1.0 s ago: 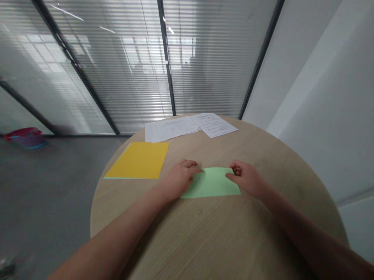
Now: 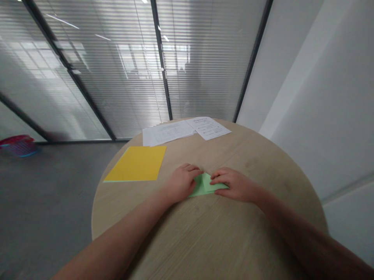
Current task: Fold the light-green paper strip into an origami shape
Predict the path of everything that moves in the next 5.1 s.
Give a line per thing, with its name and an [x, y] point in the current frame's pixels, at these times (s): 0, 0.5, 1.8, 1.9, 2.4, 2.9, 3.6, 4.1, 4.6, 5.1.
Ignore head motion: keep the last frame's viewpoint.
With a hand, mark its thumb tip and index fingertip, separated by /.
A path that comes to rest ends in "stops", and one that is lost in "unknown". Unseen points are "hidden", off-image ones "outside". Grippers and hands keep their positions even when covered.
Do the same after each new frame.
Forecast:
light-green folded paper: [203, 185] [207, 183] [211, 187] stops
left hand: [194, 181]/[204, 175] [203, 184]/[206, 179] [208, 185]/[213, 179] [209, 185]/[214, 179] [208, 185]/[214, 182] [210, 186]/[216, 184] stops
right hand: [216, 193]/[209, 187] [221, 184]/[216, 181] [223, 187]/[218, 185] [223, 188]/[218, 186] [228, 189]/[220, 187] [229, 189]/[221, 187] stops

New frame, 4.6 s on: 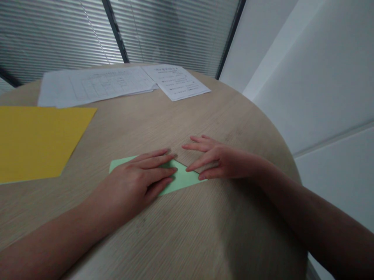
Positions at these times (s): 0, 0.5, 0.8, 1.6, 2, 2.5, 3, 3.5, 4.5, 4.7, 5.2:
right hand: [199, 179]/[186, 173] [199, 179]/[186, 173] [202, 179]/[188, 173] [202, 179]/[188, 172] [202, 177]/[188, 172] [202, 176]/[187, 171] [203, 179]/[187, 170] [204, 179]/[188, 173] [202, 173]/[186, 165] stops

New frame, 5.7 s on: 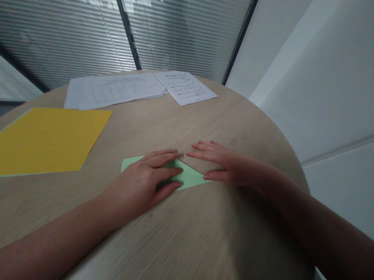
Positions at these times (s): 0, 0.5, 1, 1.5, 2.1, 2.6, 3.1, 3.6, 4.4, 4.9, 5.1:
light-green folded paper: [178, 177] [178, 177] [178, 176] [179, 176] [170, 172] [170, 172] [171, 172] [177, 174] [172, 173] stops
left hand: [178, 181]/[183, 174] [179, 182]/[184, 174] [178, 179]/[184, 175] [178, 179]/[187, 175] [182, 185]/[194, 181] [180, 182]/[194, 180] [181, 183]/[195, 180] [176, 179]/[182, 166] [177, 179]/[167, 153] stops
right hand: [203, 176]/[185, 155] [210, 177]/[193, 171] [210, 178]/[195, 175] [210, 178]/[194, 175] [204, 176]/[193, 174] [209, 178]/[198, 176] [201, 173]/[194, 177] [203, 176]/[195, 177] [207, 181]/[205, 182] [217, 172]/[216, 175] [209, 162]/[204, 162]

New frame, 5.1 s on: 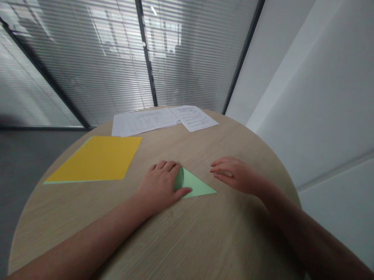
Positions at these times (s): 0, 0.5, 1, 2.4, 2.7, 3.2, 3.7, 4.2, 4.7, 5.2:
light-green folded paper: [187, 184] [185, 184] [180, 186] [159, 219] [160, 212] [160, 210] [154, 222] [168, 215] [161, 215] [156, 201]
left hand: [189, 188]/[182, 168] [184, 178]/[178, 165] [164, 160]/[167, 159] [175, 192]/[168, 201] [173, 187]/[165, 195] [172, 185]/[164, 193] [172, 192]/[174, 197] [163, 187]/[164, 192] [178, 185]/[176, 193] [168, 175]/[165, 184]
right hand: [215, 175]/[211, 175] [201, 191]/[196, 177] [203, 199]/[191, 177] [190, 195]/[197, 198] [203, 188]/[210, 191] [196, 172]/[193, 179] [183, 191]/[183, 197] [194, 186]/[198, 192] [191, 186]/[193, 194] [208, 173]/[207, 175]

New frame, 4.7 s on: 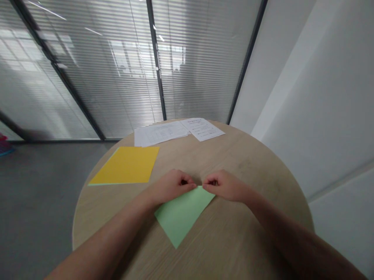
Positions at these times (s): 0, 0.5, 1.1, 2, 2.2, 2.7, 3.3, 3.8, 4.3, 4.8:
light-green folded paper: [182, 212] [177, 199] [194, 166] [197, 172] [197, 177] [192, 182] [188, 185] [188, 195] [190, 202] [199, 194]
left hand: [195, 185]/[193, 194] [186, 177]/[183, 186] [180, 164]/[178, 169] [192, 173]/[192, 175] [192, 173]/[190, 179] [188, 165]/[186, 174] [187, 166]/[186, 173] [184, 179]/[190, 178] [184, 194]/[191, 188] [192, 193]/[200, 183]
right hand: [206, 187]/[208, 194] [220, 176]/[219, 179] [210, 161]/[201, 171] [207, 169]/[203, 166] [208, 170]/[206, 162] [216, 177]/[201, 173] [212, 185]/[196, 185] [204, 203]/[194, 194] [203, 199]/[193, 199] [210, 195]/[200, 191]

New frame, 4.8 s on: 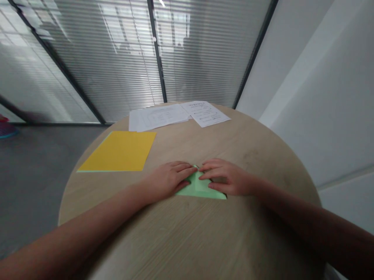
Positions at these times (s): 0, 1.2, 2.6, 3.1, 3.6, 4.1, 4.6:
light-green folded paper: [197, 185] [192, 181] [195, 179] stops
left hand: [189, 184]/[199, 173] [195, 211]/[210, 203] [198, 201]/[201, 195] [198, 201]/[202, 196] [198, 202]/[203, 194] stops
right hand: [209, 187]/[198, 182] [209, 191]/[194, 177] [211, 195]/[198, 177] [213, 199]/[199, 178] stops

